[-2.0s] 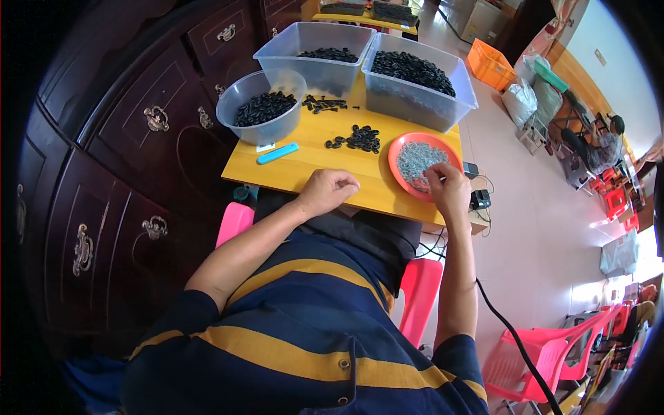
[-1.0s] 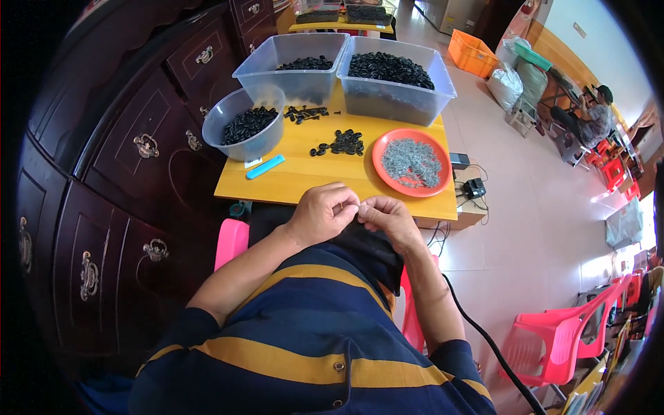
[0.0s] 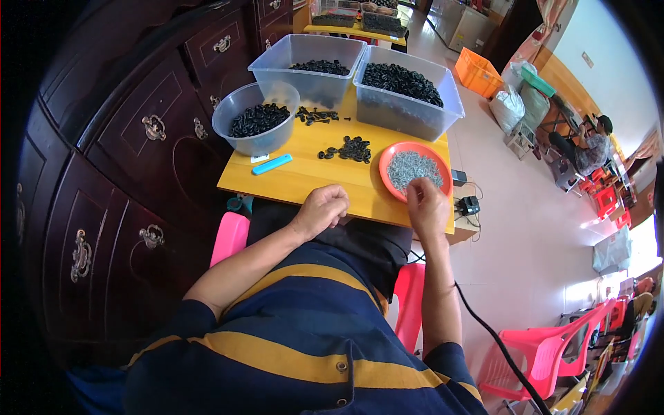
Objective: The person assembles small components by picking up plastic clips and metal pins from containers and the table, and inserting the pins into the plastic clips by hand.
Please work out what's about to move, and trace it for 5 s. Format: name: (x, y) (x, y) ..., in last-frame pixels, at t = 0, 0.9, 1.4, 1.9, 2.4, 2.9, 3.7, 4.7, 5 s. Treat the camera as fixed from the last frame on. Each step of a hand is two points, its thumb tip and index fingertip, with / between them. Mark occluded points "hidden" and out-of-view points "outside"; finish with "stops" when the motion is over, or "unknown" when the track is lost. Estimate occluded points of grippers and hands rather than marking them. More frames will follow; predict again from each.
black plastic clip piece: hidden hidden (366, 156) (363, 182) (359, 219) (355, 218) (355, 219) (369, 209) (369, 209)
left hand: (346, 203)/(345, 208) (342, 206)/(341, 211) (343, 207)/(341, 211) (344, 204)/(343, 208) (354, 214)/(351, 216) (349, 213)/(346, 215) (350, 215)/(346, 216) (343, 168)/(342, 155) (343, 170)/(342, 162)
right hand: (411, 189)/(412, 188) (374, 174)/(377, 171) (364, 155)/(375, 156) (364, 180)/(368, 178) (366, 214)/(362, 209) (361, 218)/(358, 211) (359, 218)/(359, 211) (374, 210)/(374, 204) unknown

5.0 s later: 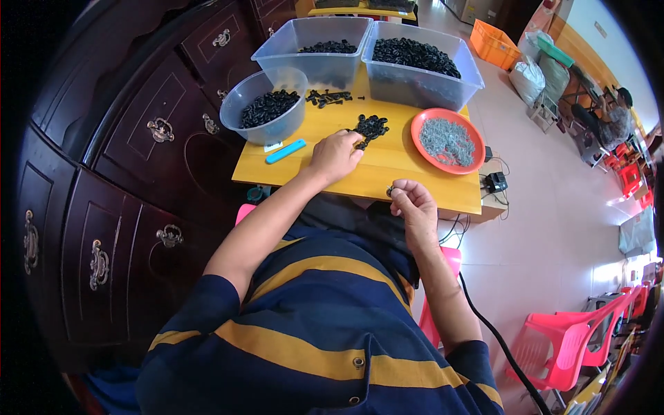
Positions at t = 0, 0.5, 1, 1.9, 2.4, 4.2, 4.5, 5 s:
black plastic clip piece: (390, 191) (390, 191) (392, 189) (390, 192) (392, 192) (389, 193) (381, 200) (370, 205)
black plastic clip piece: (360, 146) (368, 149) (371, 160) (376, 185) (372, 181) hidden (358, 196) (361, 200)
left hand: (361, 151)/(359, 142) (367, 151)/(365, 148) (373, 160)/(375, 157) (374, 194)/(382, 179) (370, 188)/(379, 176) (366, 237)/(370, 232) (355, 200)/(363, 194) (357, 201)/(362, 193)

